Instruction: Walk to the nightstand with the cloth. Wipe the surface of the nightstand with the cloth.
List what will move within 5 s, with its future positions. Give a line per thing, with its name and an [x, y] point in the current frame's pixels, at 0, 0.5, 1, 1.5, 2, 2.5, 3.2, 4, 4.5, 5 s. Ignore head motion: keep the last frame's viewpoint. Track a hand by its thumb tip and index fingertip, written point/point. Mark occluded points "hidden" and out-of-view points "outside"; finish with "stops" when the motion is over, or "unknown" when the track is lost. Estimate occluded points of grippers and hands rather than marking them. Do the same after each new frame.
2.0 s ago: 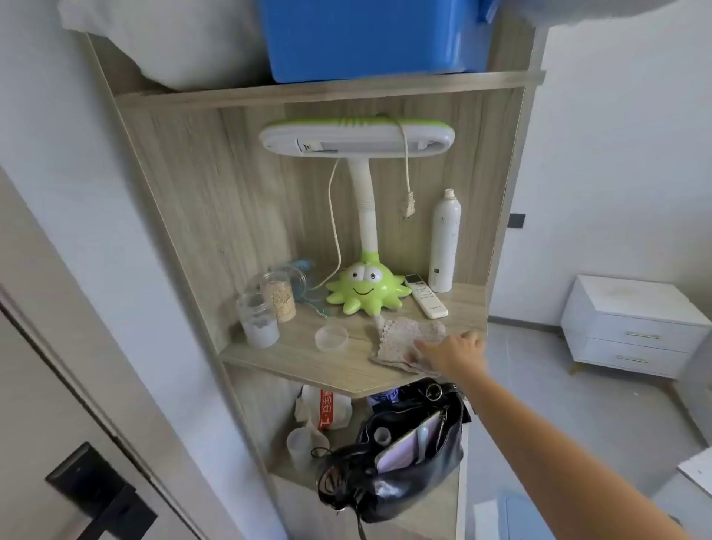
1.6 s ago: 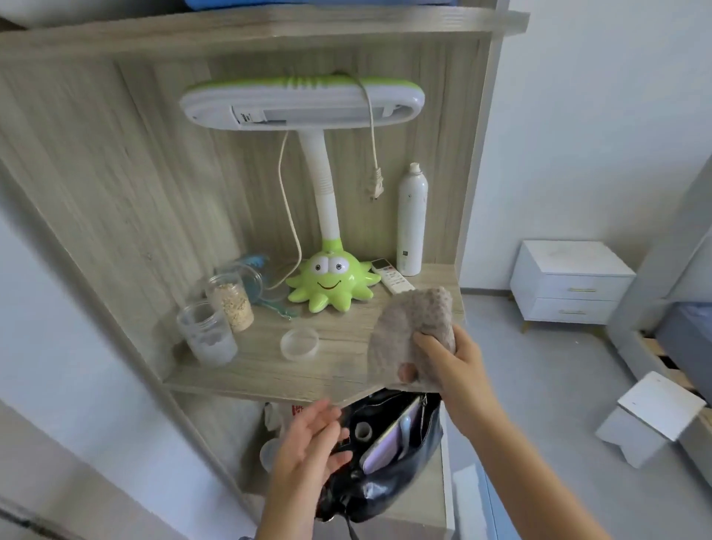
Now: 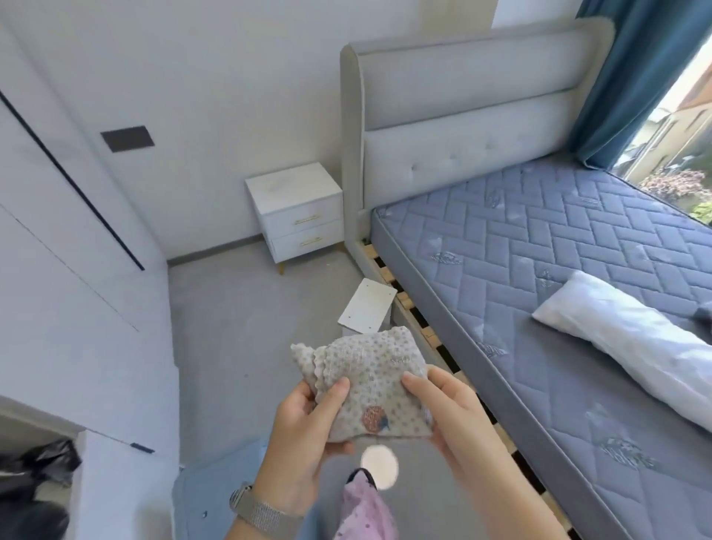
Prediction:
gray dotted cloth: [367, 383] [321, 215] [283, 138] [235, 116] [271, 115] [286, 159] [286, 184] [314, 184] [330, 165] [314, 163]
left hand: [350, 383]/[353, 377] [309, 210]/[312, 212] [275, 133]/[277, 137] [228, 114]/[229, 116] [262, 111]/[262, 114] [279, 158]/[279, 160] [279, 184]/[280, 184] [296, 189]/[296, 189] stops
right hand: [401, 378]/[392, 381] [342, 211]/[335, 216] [298, 132]/[292, 138] [243, 109]/[239, 113] [276, 111]/[274, 117] [290, 154]/[287, 161] [289, 181]/[285, 181] [315, 178]/[313, 178] [330, 165]/[332, 160] [317, 164]/[318, 164]

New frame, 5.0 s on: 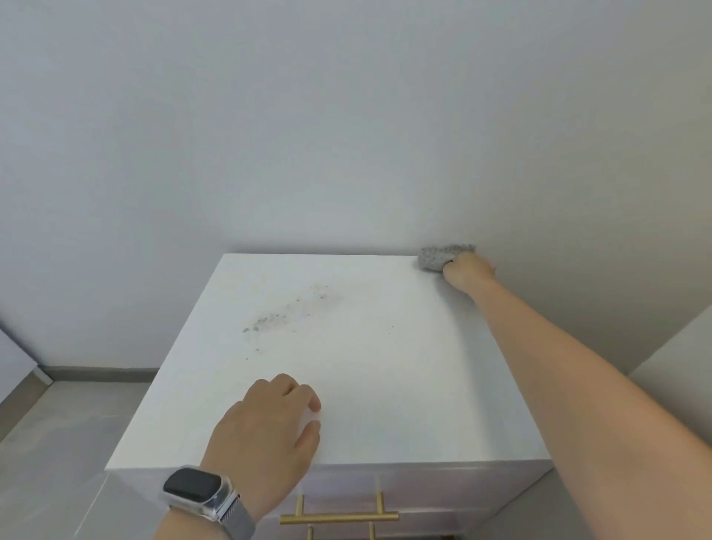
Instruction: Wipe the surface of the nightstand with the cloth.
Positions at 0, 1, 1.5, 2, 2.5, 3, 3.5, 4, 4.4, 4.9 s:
gray dotted cloth: [444, 258] [414, 364] [496, 311] [420, 352] [494, 339] [467, 376] [363, 385] [462, 312] [372, 321] [362, 337]
left hand: [323, 400]/[331, 385] [299, 430]/[311, 406] [298, 424]/[311, 406] [285, 430]/[296, 416] [282, 424]/[298, 418] [255, 442]/[272, 438] [245, 441]/[261, 438] [208, 429]/[226, 417] [152, 409]/[148, 378] [170, 405]/[162, 394]
right hand: [454, 266]/[457, 265] [429, 367]/[435, 409] [503, 334]/[496, 346] [408, 359]/[419, 380] [503, 332]/[485, 369] [460, 386]/[465, 404] [344, 408]/[364, 405] [472, 301]/[451, 337] [375, 332]/[372, 338] [374, 322]/[357, 336]

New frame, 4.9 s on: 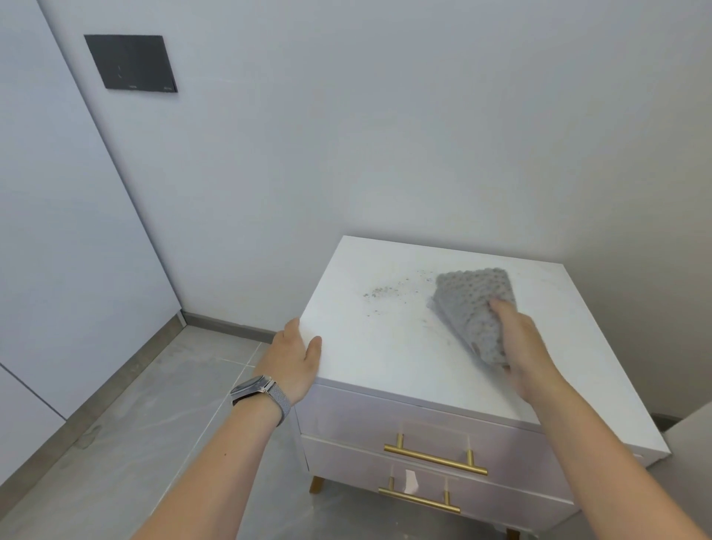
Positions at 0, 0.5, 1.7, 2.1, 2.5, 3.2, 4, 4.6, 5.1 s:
gray dotted cloth: [475, 311] [542, 233] [451, 279] [444, 314] [564, 308] [501, 312] [602, 289] [488, 342] [517, 318]
left hand: [318, 336]/[306, 330] [298, 325]/[301, 333] stops
right hand: [489, 299]/[470, 309] [551, 248]/[552, 256] [465, 278]/[465, 289] [463, 310]/[465, 344] [588, 296]/[565, 283] [491, 321]/[496, 312] [599, 293]/[578, 322] [473, 345]/[481, 331] [524, 314]/[497, 310]

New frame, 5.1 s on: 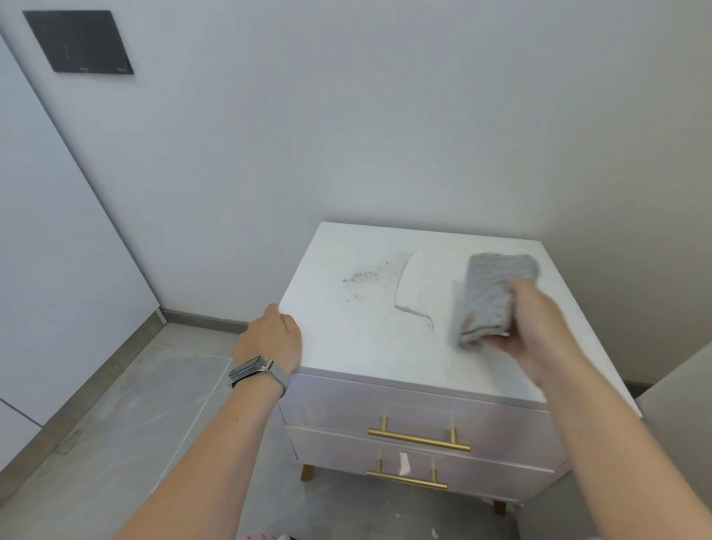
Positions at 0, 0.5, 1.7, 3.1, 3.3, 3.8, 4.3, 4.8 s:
gray dotted cloth: [494, 295] [511, 284] [440, 231] [493, 213] [460, 258] [402, 280] [371, 208] [315, 257]
right hand: [500, 290]/[474, 288] [513, 288]/[507, 303] [443, 231]/[449, 234] [504, 219]/[488, 232] [459, 256]/[462, 269] [410, 271]/[407, 294] [382, 212]/[378, 214] [330, 257]/[341, 275]

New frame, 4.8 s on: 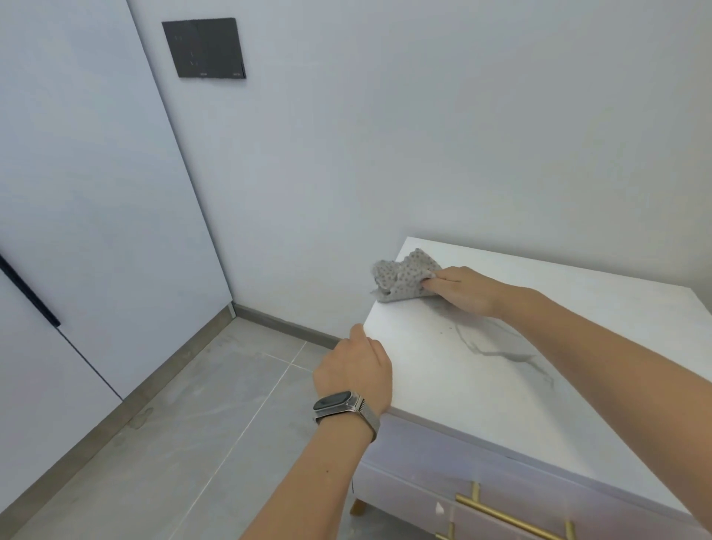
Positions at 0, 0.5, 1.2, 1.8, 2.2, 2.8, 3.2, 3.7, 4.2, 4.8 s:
gray dotted cloth: [406, 276] [502, 348] [456, 236] [419, 304] [534, 310] [645, 337] [548, 330] [496, 352] [655, 339] [510, 354]
left hand: [363, 335]/[363, 340] [362, 335]/[363, 340] [364, 334]/[364, 332] [363, 337]/[367, 344] [358, 356]/[360, 367] [353, 372]/[349, 383] [343, 348]/[338, 359] [334, 352]/[334, 364] [330, 354]/[342, 363] [328, 361]/[365, 353]
right hand: [424, 279]/[433, 300] [539, 334]/[571, 334] [451, 239]/[448, 251] [437, 305]/[465, 317] [557, 295]/[545, 315] [634, 344]/[618, 360] [552, 333]/[541, 365] [512, 341]/[501, 366] [682, 343]/[669, 375] [505, 359]/[493, 399]

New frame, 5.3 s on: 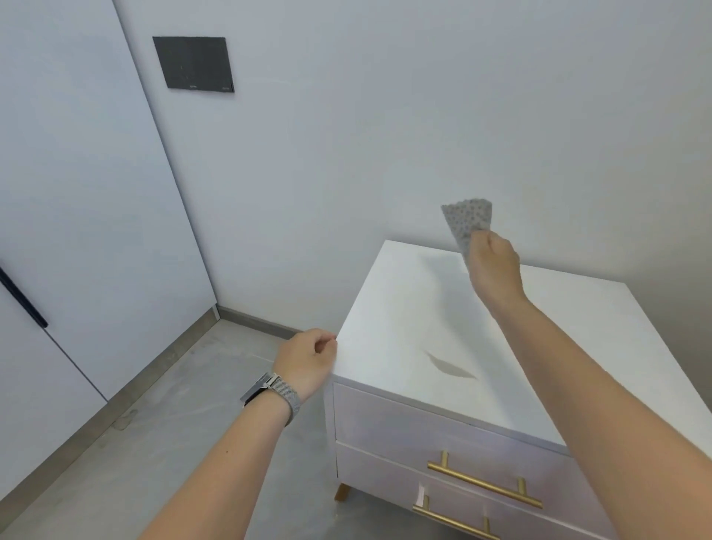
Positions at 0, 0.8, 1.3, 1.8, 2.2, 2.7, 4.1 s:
gray dotted cloth: [467, 223] [355, 351] [346, 355] [557, 290] [522, 312] [373, 317] [502, 343]
left hand: [331, 342]/[340, 340] [297, 339]/[313, 340] [297, 342]/[314, 350] [325, 324]/[340, 321] [337, 320]/[348, 315] [370, 342]/[359, 299] [500, 338]/[512, 350]
right hand: [480, 236]/[473, 257] [385, 341]/[414, 344] [367, 345]/[390, 362] [586, 283]/[570, 303] [521, 313]/[517, 340] [388, 308]/[408, 323] [619, 368]/[578, 361]

